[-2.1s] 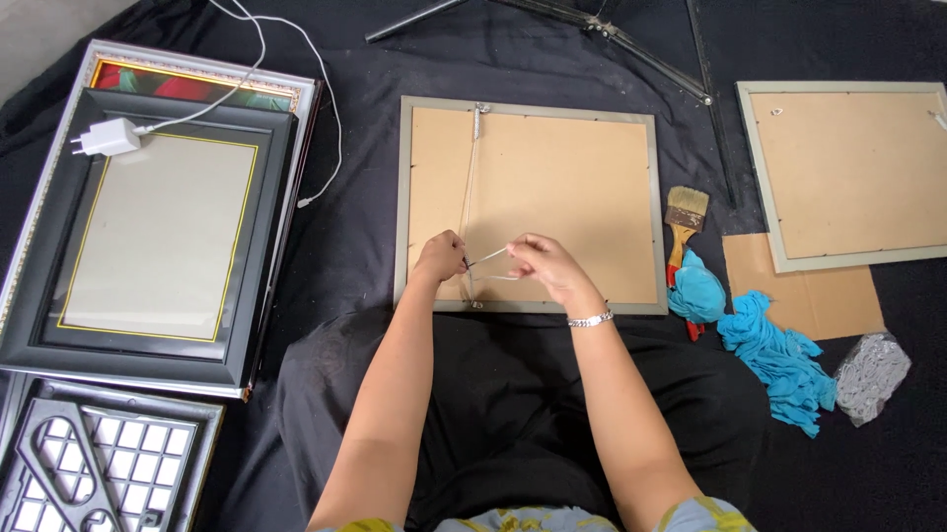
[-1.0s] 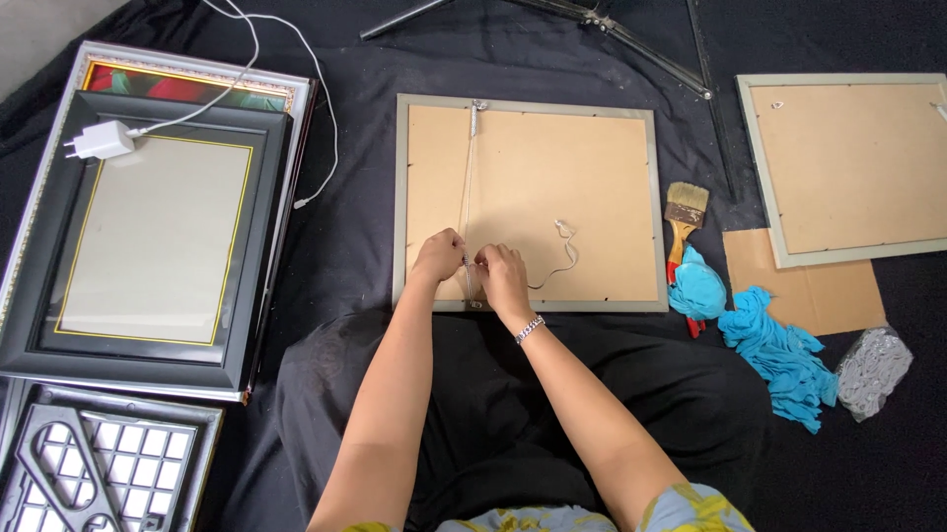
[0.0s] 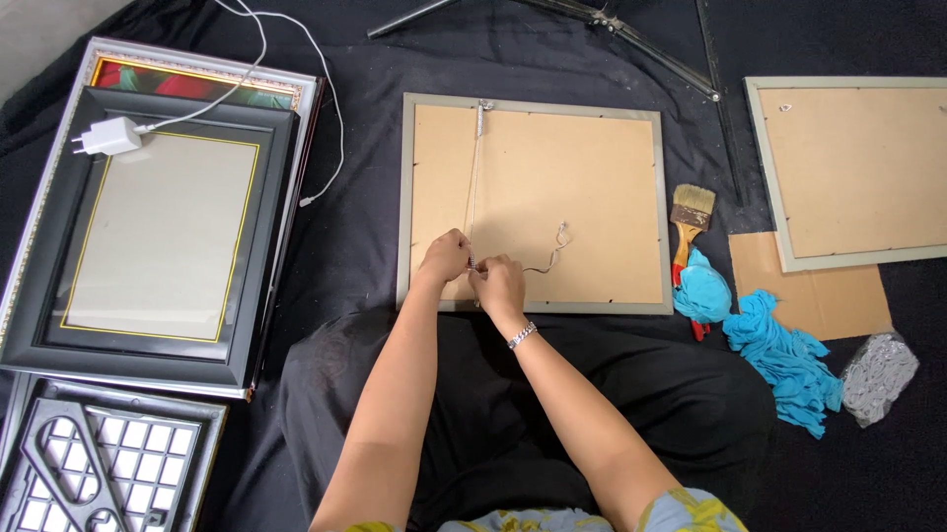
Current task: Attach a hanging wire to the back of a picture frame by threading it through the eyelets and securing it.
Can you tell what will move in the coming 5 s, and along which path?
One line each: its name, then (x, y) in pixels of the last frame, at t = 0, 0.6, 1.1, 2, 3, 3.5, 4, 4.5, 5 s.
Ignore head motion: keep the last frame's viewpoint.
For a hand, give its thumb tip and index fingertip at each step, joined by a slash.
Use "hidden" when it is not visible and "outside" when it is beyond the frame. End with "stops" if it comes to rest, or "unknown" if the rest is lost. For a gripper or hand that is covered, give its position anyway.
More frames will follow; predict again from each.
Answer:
right hand: (473, 274)/(478, 274) (506, 248)/(512, 263) (559, 229)/(563, 215) (470, 269)/(473, 269) (476, 272)/(480, 274) (481, 269)/(481, 278) (540, 246)/(540, 244) (477, 271)/(477, 268) (474, 270)/(476, 271)

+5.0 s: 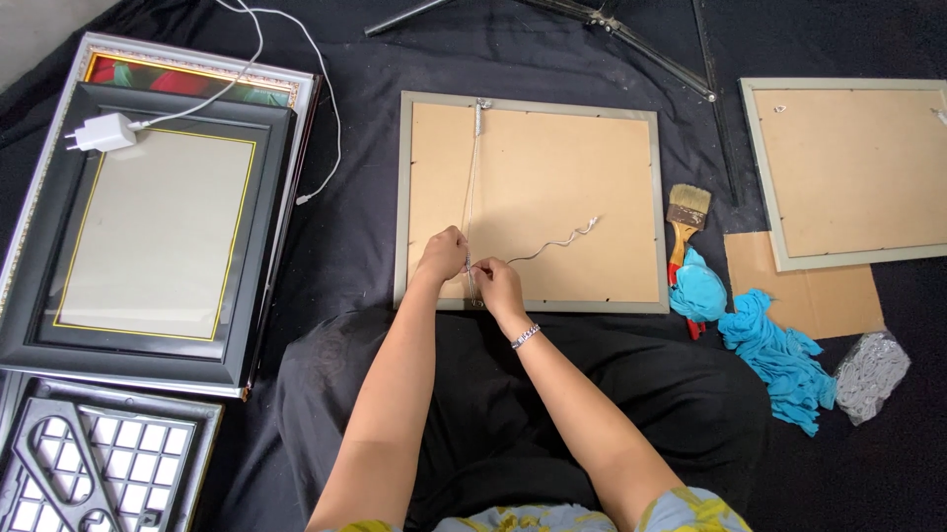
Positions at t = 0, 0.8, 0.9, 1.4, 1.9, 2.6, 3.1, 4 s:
right hand: (472, 270)/(474, 270) (469, 279)/(474, 272) (475, 275)/(479, 272) (476, 265)/(474, 273) (513, 243)/(514, 250) (476, 272)/(474, 268) (472, 267)/(474, 268) (471, 277)/(474, 271)

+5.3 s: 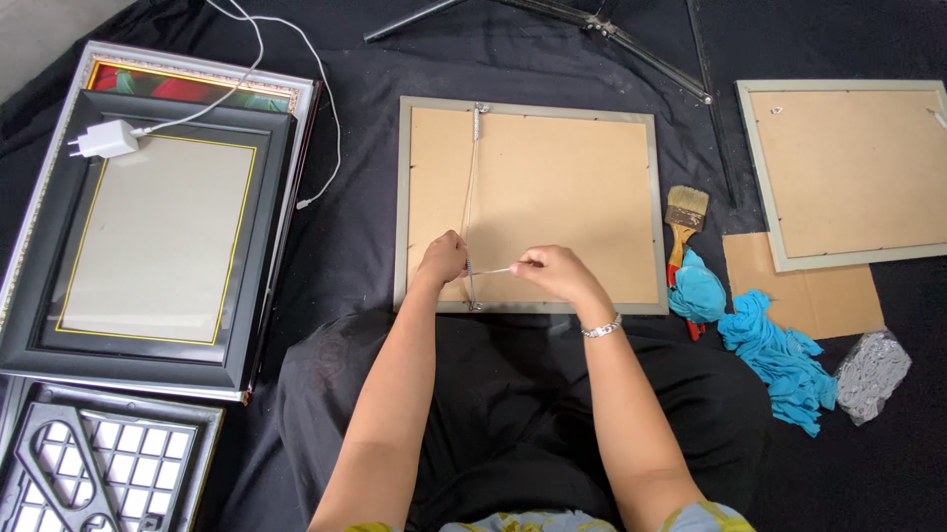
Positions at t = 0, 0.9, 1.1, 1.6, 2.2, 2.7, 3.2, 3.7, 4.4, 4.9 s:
right hand: (515, 270)/(518, 274) (477, 275)/(481, 274) (474, 275)/(483, 273) (470, 275)/(468, 277) (472, 281)/(477, 280) (490, 262)/(491, 272) (542, 256)/(546, 240) (476, 278)/(480, 276) (461, 291)/(465, 287) (476, 282)/(479, 281)

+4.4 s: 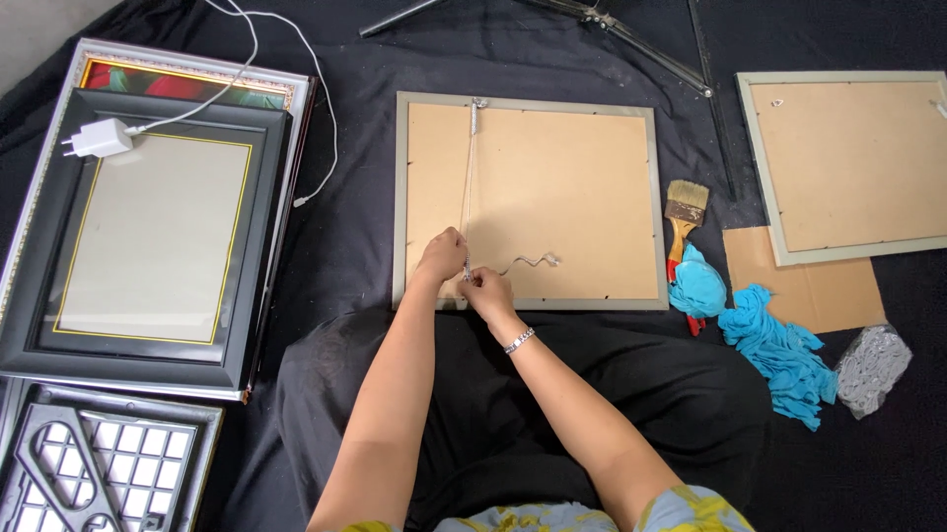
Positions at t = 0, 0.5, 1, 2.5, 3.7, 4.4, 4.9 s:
right hand: (461, 289)/(465, 285) (475, 280)/(478, 279) (479, 279)/(480, 286) (473, 277)/(476, 278) (472, 277)/(472, 283) (511, 250)/(522, 259) (464, 285)/(471, 279)

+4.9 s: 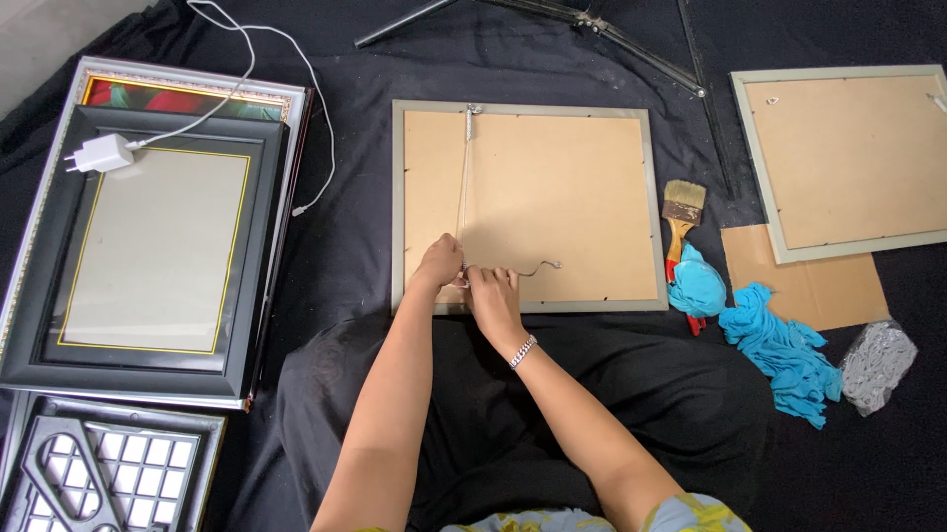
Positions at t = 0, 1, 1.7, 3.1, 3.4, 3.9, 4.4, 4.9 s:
right hand: (463, 290)/(470, 284) (470, 280)/(473, 285) (463, 286)/(472, 284) (520, 262)/(522, 259) (476, 288)/(474, 279) (471, 283)/(478, 282) (456, 296)/(469, 293) (459, 292)/(470, 294)

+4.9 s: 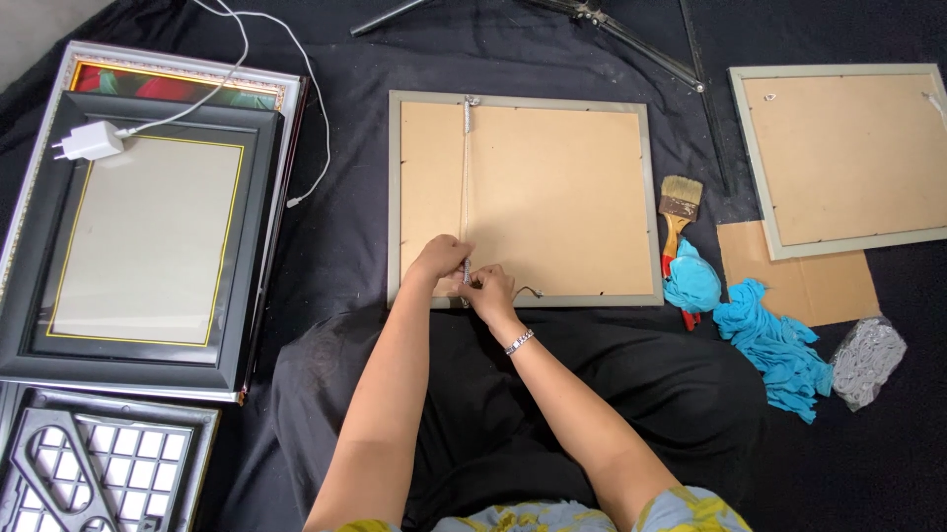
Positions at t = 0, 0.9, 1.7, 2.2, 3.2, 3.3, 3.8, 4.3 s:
white hanging wire: (466, 263) (466, 259) (453, 256) (443, 252) (449, 258) stops
left hand: (474, 258)/(470, 261) (473, 270)/(468, 263) (462, 257)/(455, 253) (445, 247)/(438, 241) (454, 266)/(454, 258) (453, 267)/(455, 259) (459, 270)/(460, 261) (454, 265)/(453, 256)
right hand: (458, 287)/(469, 290) (472, 279)/(480, 286) (467, 279)/(473, 289) (495, 250)/(507, 253) (457, 270)/(455, 276) (462, 270)/(457, 278) (445, 291)/(456, 287) (461, 285)/(462, 294)

